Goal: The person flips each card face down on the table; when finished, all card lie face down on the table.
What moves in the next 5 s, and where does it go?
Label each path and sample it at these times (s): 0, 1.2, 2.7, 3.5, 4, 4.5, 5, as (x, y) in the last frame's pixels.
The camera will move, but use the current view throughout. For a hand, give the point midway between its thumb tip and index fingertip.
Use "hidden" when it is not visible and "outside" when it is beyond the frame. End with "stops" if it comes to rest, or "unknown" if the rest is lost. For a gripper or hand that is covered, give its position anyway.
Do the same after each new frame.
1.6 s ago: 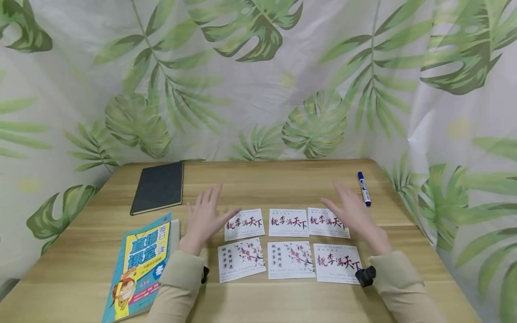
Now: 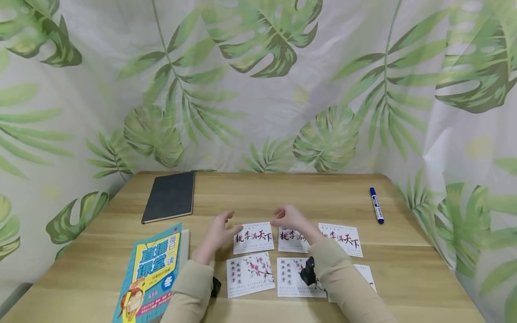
white card with red calligraphy: (254, 238) (254, 237) (253, 235) (251, 227) (249, 228) (251, 226) (248, 233)
left hand: (229, 218) (231, 229) (229, 223) (230, 210) (235, 216) (227, 221) (223, 226)
right hand: (264, 218) (257, 225) (250, 228) (241, 218) (237, 212) (248, 214) (256, 224)

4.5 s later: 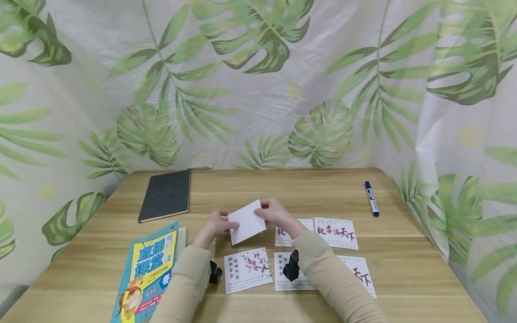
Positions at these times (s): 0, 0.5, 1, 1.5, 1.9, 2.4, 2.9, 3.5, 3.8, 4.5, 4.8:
white card with red calligraphy: (292, 233) (292, 233) (292, 233) (292, 233) (292, 233) (292, 233) (296, 232) (296, 232) (295, 231) (294, 226) (296, 221)
left hand: (223, 219) (220, 223) (219, 227) (242, 202) (260, 207) (270, 217) (273, 224) (273, 223) (273, 224) (274, 224) (279, 222)
right hand: (244, 211) (253, 220) (250, 226) (278, 207) (295, 212) (297, 218) (297, 224) (297, 222) (296, 219) (294, 206) (290, 204)

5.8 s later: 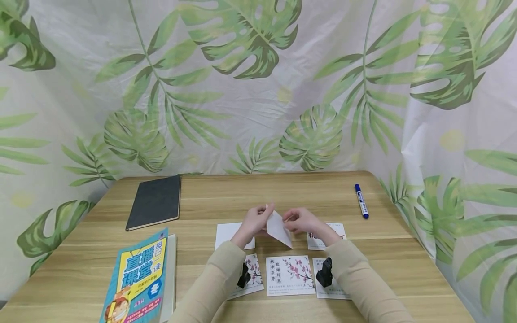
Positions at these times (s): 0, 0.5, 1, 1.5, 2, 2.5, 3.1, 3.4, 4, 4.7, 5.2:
left hand: (265, 207) (261, 214) (260, 218) (259, 230) (266, 209) (280, 200) (296, 201) (305, 205) (312, 217) (312, 230) (313, 231)
right hand: (274, 222) (280, 221) (283, 223) (282, 225) (282, 218) (305, 205) (327, 208) (330, 212) (330, 217) (328, 229) (328, 231)

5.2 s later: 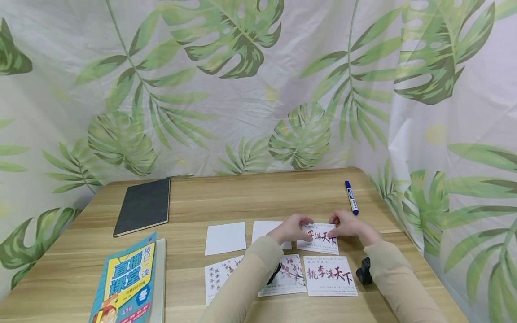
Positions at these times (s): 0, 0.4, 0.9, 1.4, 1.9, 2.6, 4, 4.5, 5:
white card with red calligraphy: (317, 238) (317, 238) (319, 231) (320, 226) (311, 227) (312, 229) (323, 234) stops
left hand: (303, 230) (304, 233) (304, 230) (304, 223) (301, 207) (292, 210) (294, 227) (295, 211) (296, 211)
right hand: (318, 229) (318, 229) (318, 215) (317, 207) (305, 211) (308, 215) (321, 225) (321, 216) (333, 215)

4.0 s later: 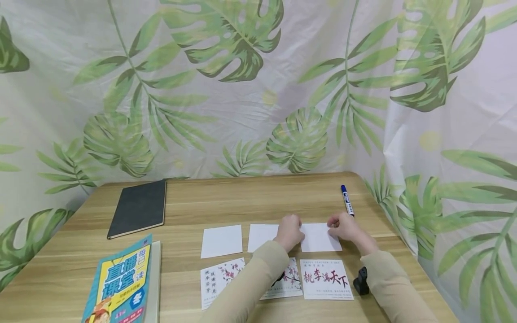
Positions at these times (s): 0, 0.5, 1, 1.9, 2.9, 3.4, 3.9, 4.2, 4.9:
white card with red calligraphy: (326, 279) (326, 279) (326, 279) (326, 279) (327, 280) (327, 284) (328, 280) (329, 273) (328, 269)
left hand: (291, 230) (292, 214) (293, 213) (311, 259) (310, 274) (311, 276) (314, 277) (314, 272) (314, 261)
right hand: (317, 228) (318, 219) (330, 218) (330, 251) (324, 268) (325, 271) (328, 262) (329, 245) (325, 250)

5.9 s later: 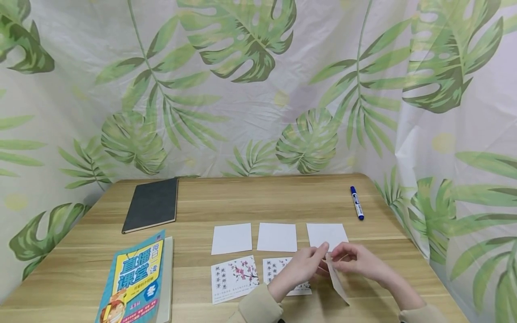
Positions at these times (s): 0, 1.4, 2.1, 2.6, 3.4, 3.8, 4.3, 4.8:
left hand: (319, 251) (309, 273) (280, 241) (263, 242) (263, 253) (263, 264) stops
right hand: (322, 259) (342, 264) (328, 241) (303, 244) (289, 250) (288, 259) stops

